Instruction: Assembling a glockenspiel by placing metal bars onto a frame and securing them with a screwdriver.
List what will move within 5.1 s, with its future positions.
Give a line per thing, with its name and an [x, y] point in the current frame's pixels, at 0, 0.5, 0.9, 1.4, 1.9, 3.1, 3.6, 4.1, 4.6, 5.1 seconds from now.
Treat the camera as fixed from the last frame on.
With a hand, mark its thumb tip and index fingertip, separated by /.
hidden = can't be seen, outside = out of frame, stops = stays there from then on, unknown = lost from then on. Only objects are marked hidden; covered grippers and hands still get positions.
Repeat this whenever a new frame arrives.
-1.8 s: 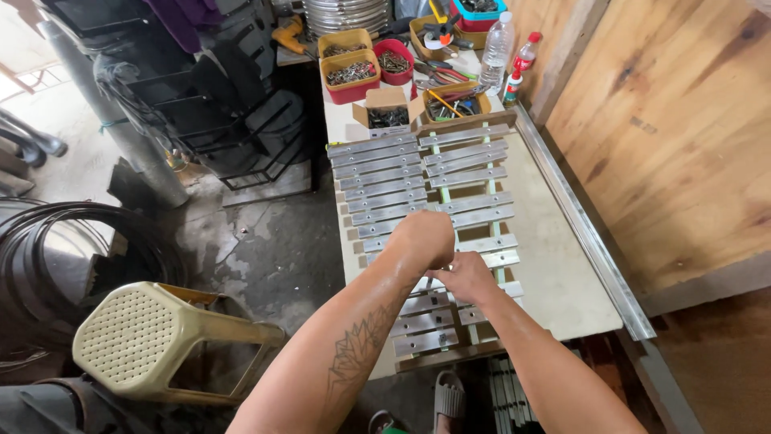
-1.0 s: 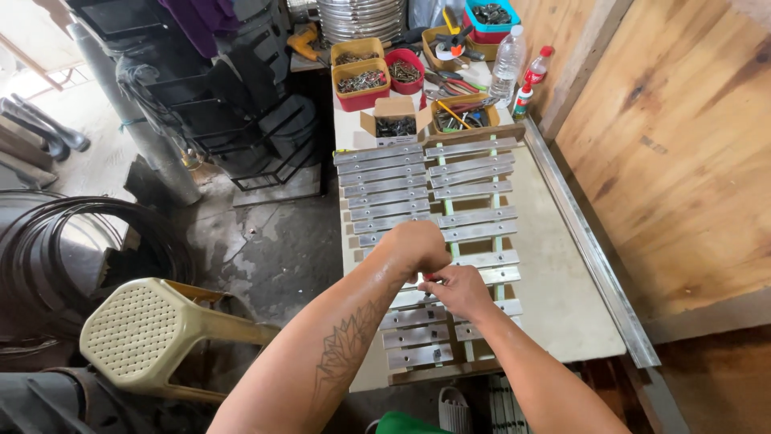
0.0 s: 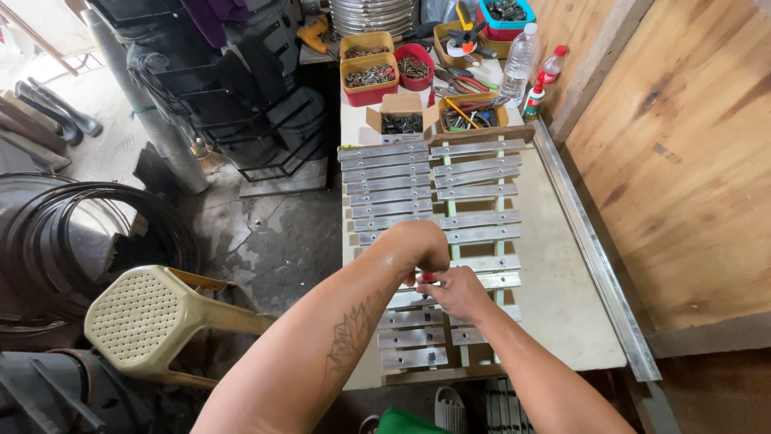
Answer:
left hand: [437, 270]/[430, 271] [442, 266]/[440, 268] [441, 267]/[435, 272] [436, 266]/[432, 271] [429, 277]/[428, 270] [437, 265]/[436, 267] [430, 277]/[431, 274] [443, 268]/[439, 271] [436, 265]/[431, 263] [452, 270]/[446, 274]

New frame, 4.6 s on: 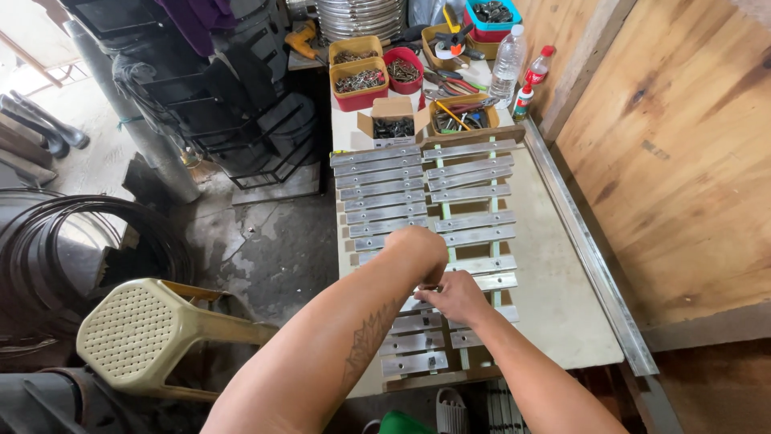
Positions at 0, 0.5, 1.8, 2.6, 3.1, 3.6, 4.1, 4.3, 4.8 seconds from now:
red-handled screwdriver: [425, 287] hidden [422, 288] hidden hidden hidden [401, 238] [365, 261] [329, 340]
handful of black screws: hidden hidden hidden hidden hidden hidden [476, 295] [496, 322] [481, 348]
left hand: [432, 271]/[427, 268] [448, 275]/[442, 278] [425, 283]/[421, 265] [434, 267]/[428, 278] [427, 269]/[420, 276] [427, 268]/[421, 273] [384, 238]/[375, 233] [356, 277]/[333, 293] [313, 364]/[327, 380]
right hand: [419, 295]/[430, 303] [423, 299]/[430, 298] [418, 296]/[417, 295] [430, 295]/[438, 310] [418, 300]/[420, 295] [415, 301]/[419, 299] [454, 298]/[459, 285] [475, 320]/[477, 309] [484, 352]/[467, 331]

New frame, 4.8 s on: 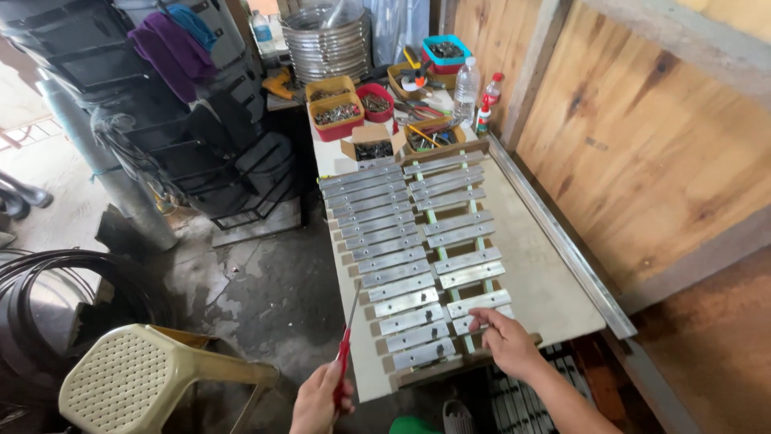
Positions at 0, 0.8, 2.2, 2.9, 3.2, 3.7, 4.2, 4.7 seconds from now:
red-handled screwdriver: [347, 335] [418, 371] [432, 358] [410, 364] [415, 360] [358, 315] [344, 311] [341, 282]
handful of black screws: [484, 324] [446, 375] [458, 394] [440, 396] [431, 392] [471, 299] [450, 263] [443, 263]
left hand: [334, 359]/[349, 374] [428, 395]/[431, 395] [440, 397]/[436, 387] [419, 400]/[410, 394] [421, 393]/[414, 396] [371, 331]/[374, 342] [358, 322]/[364, 336] [363, 293]/[359, 299]
right hand: [488, 327]/[469, 312] [432, 385]/[434, 362] [449, 388]/[452, 381] [427, 405]/[422, 392] [417, 400]/[407, 381] [460, 306]/[456, 298] [444, 270]/[442, 262] [433, 268]/[430, 262]

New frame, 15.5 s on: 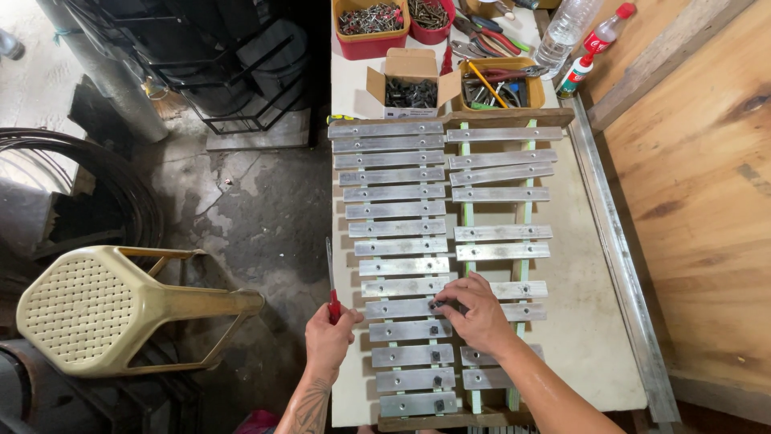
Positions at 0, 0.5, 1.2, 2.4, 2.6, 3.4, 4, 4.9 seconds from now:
handful of black screws: [449, 305] [449, 307] [447, 308] [466, 296] [468, 307] [465, 308] [456, 306] [448, 307]
right hand: [438, 309]/[435, 302] [435, 311]/[432, 302] [436, 312]/[432, 303] [450, 301]/[450, 290] [456, 310]/[452, 299] [457, 313]/[452, 304] [444, 309]/[441, 303] [438, 310]/[432, 304]

